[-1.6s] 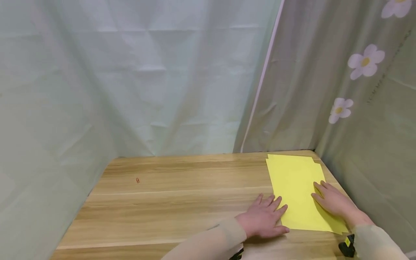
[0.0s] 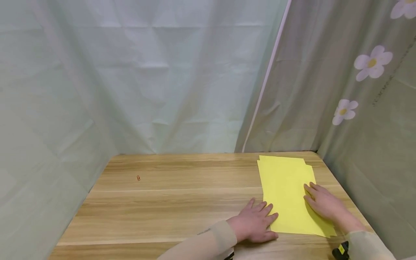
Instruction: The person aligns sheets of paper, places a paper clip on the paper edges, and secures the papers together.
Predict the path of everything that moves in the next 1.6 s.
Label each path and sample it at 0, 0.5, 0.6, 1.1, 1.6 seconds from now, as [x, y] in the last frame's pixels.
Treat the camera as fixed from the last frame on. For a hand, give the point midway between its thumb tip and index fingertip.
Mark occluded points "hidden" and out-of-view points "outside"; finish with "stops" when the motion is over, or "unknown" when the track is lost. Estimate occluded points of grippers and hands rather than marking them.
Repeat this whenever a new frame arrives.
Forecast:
stack of yellow paper sheets: [290, 193] [282, 193] [281, 193] [273, 193] [271, 193]
left hand: [274, 227] [265, 228] [263, 228] [253, 229] [256, 208]
right hand: [298, 192] [290, 192] [289, 192] [282, 193] [280, 193]

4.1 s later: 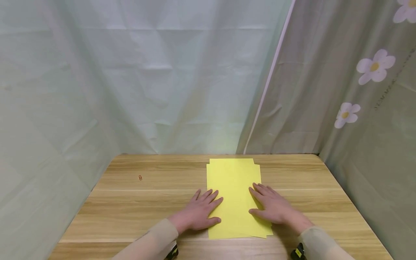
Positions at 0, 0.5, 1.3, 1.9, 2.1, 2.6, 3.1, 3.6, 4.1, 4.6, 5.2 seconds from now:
stack of yellow paper sheets: [235, 195] [227, 195] [222, 196] [221, 195] stops
left hand: [215, 210] [207, 209] [200, 209] unknown

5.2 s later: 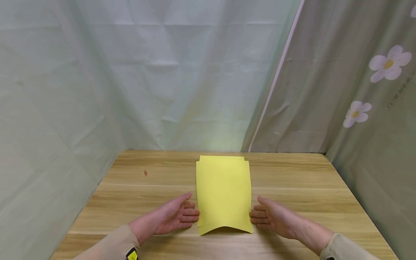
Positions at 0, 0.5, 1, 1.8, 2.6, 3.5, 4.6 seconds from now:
left hand: [186, 202] [192, 203] [196, 205] [199, 204] [195, 202] [196, 208] [196, 206]
right hand: [249, 204] [241, 206] [236, 208] [230, 208] [234, 204] [236, 202] [239, 204]

